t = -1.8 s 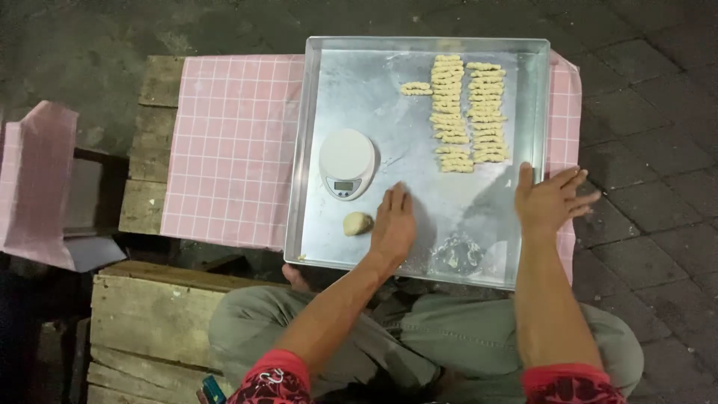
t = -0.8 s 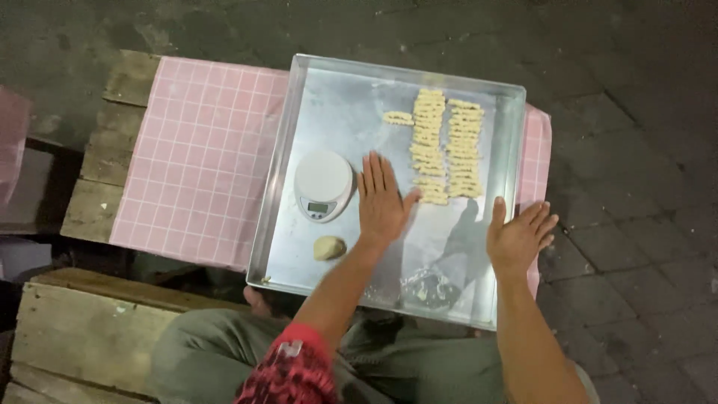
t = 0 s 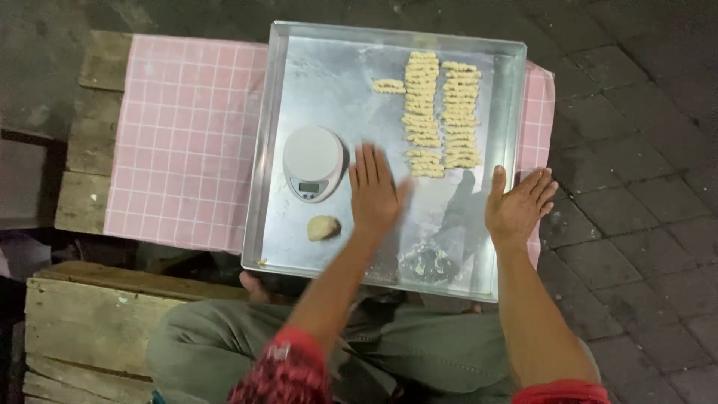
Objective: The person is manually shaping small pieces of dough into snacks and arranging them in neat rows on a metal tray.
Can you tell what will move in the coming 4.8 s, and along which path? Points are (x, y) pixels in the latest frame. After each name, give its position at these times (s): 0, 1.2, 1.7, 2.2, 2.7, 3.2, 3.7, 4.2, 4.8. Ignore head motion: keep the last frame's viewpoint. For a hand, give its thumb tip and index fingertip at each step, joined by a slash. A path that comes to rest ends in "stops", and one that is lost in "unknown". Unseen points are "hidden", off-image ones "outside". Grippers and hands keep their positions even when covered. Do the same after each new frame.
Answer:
small dough strip twist: hidden hidden hidden hidden (384, 186) (391, 180) (394, 173) (391, 170) (388, 168)
left hand: (412, 177)/(377, 148) (411, 138)/(381, 107) (413, 148)/(383, 114) (409, 145)/(378, 113) (368, 198)/(367, 182) (384, 187)/(381, 185) (379, 177)/(382, 198) (383, 173)/(382, 169) (383, 169)/(382, 164)
right hand: (500, 167)/(538, 172) (499, 167)/(538, 173) (499, 166)/(535, 171) (501, 167)/(534, 171) (470, 170)/(479, 163) (395, 181)/(399, 191) (400, 171)/(406, 166) (396, 176)/(402, 170) (387, 180)/(392, 173)

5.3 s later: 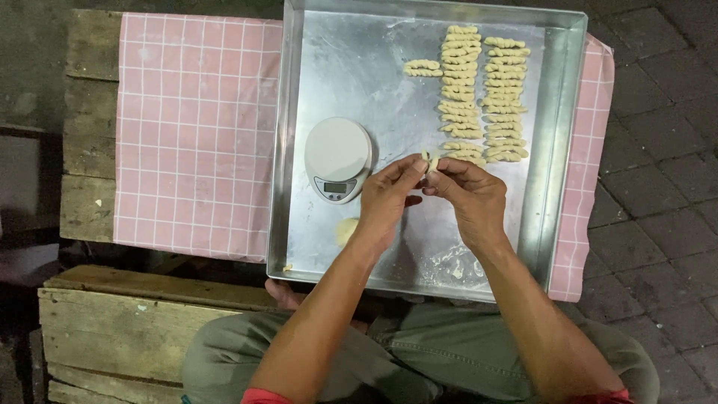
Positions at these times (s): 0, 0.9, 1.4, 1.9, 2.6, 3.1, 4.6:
small dough strip twist: (430, 162) (427, 164) (425, 162) (422, 163) (427, 167) hidden (420, 85)
left hand: (425, 163)/(424, 161) (420, 168)/(409, 158) (422, 166)/(416, 154) (422, 164)/(413, 147) (412, 163)/(411, 151) (414, 154)/(418, 149) (412, 97)/(414, 77)
right hand: (431, 175)/(438, 167) (429, 175)/(441, 160) (430, 178)/(435, 158) (424, 182)/(432, 157) (436, 178)/(441, 158) (469, 161)/(475, 141) (466, 158)/(469, 144)

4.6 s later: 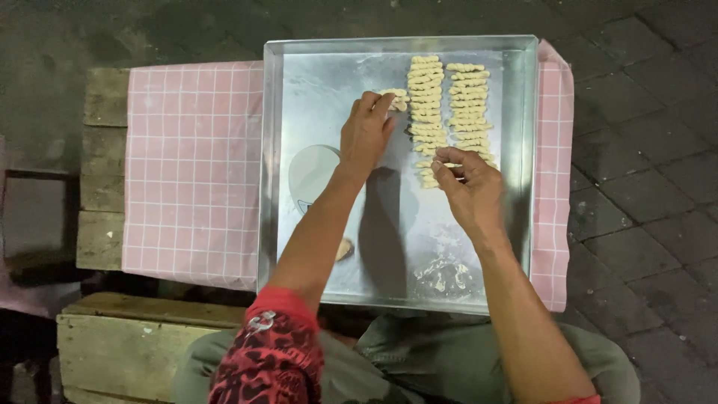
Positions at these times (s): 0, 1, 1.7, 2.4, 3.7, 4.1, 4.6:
small dough strip twist: hidden (351, 232) (369, 215) (337, 166) (408, 188) stops
left hand: (391, 118)/(391, 100) (341, 240)/(345, 228) (367, 231)/(363, 209) (338, 175)/(340, 165) (403, 194)/(403, 178) (398, 183)/(398, 181) (399, 186)/(403, 188)
right hand: (438, 167)/(441, 154) (359, 242)/(357, 224) (375, 221)/(380, 209) (406, 207)/(408, 203) (415, 194)/(416, 187) stops

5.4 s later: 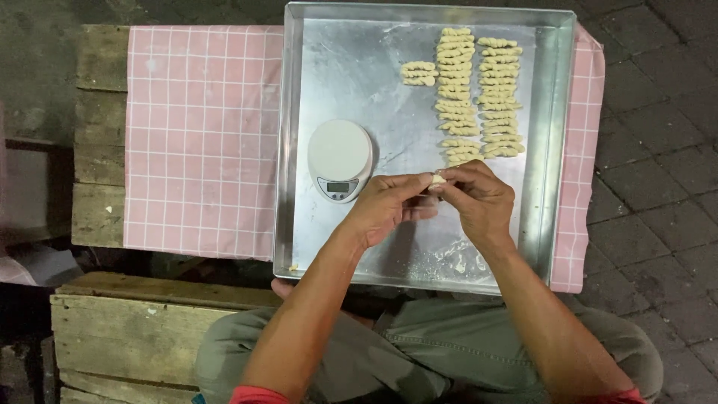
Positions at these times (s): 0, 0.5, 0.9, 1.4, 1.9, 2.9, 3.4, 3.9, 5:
small dough strip twist: (436, 180) (435, 179) (386, 159) (349, 149) (432, 179) (430, 216) (430, 233) (421, 204) (397, 210)
left hand: (431, 176)/(435, 179) (424, 174)/(426, 175) (390, 160)/(386, 148) (350, 155)/(346, 140) (428, 176)/(425, 171) (443, 213)/(456, 209) (426, 185)/(429, 187) (433, 204)/(447, 206) (416, 220)/(420, 220)
right hand: (437, 187)/(445, 171) (438, 186)/(444, 170) (422, 191)/(439, 159) (432, 184)/(435, 169) (429, 187)/(437, 169) (453, 201)/(458, 149) (428, 235)/(438, 169) (500, 205)/(531, 160) (534, 190)/(580, 178)

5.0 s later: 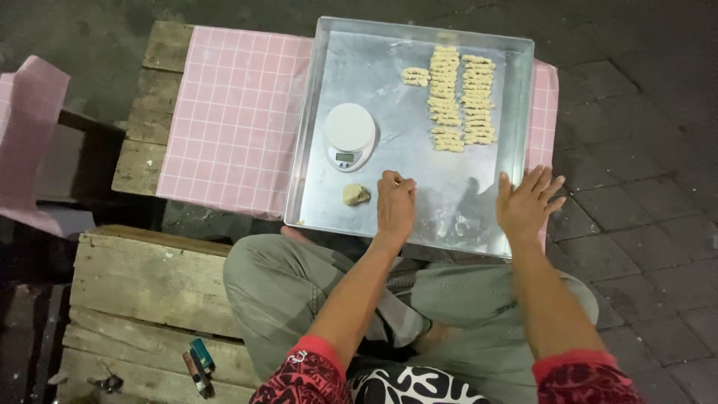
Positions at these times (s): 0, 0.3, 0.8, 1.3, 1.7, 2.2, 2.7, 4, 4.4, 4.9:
small dough strip twist: (398, 180) hidden hidden hidden hidden hidden hidden hidden (418, 142) (406, 143)
left hand: (413, 189)/(416, 188) (431, 193)/(419, 165) (431, 118)/(407, 91) (447, 185)/(418, 157) (437, 133)/(408, 105) (447, 145)/(420, 112) (441, 162)/(409, 131) (451, 185)/(416, 155) (429, 94)/(392, 71) (390, 157)/(384, 145)

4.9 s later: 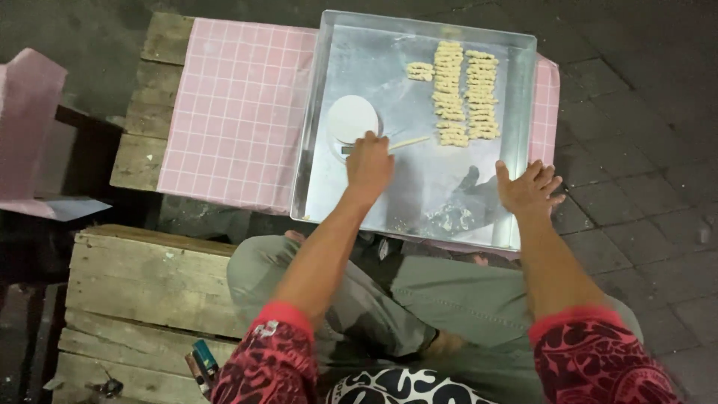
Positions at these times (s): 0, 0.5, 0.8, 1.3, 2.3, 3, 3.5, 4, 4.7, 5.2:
small dough strip twist: (406, 143) (410, 147) (421, 155) (416, 149) (417, 145) (413, 144) stops
left hand: (390, 157)/(384, 145) (393, 151)/(392, 147) (414, 161)/(412, 160) (400, 147)/(404, 165) (411, 147)/(410, 139) (414, 143)/(410, 141) (411, 142)/(410, 141) (409, 140)/(397, 134) (410, 140)/(407, 134) (407, 133)/(405, 128)
right hand: (502, 162)/(540, 164) (433, 158)/(437, 157) (427, 151)/(426, 157) (421, 150)/(425, 144) (418, 154)/(421, 148) (418, 151)/(428, 138) (417, 151)/(422, 140) (414, 153)/(417, 137) stops

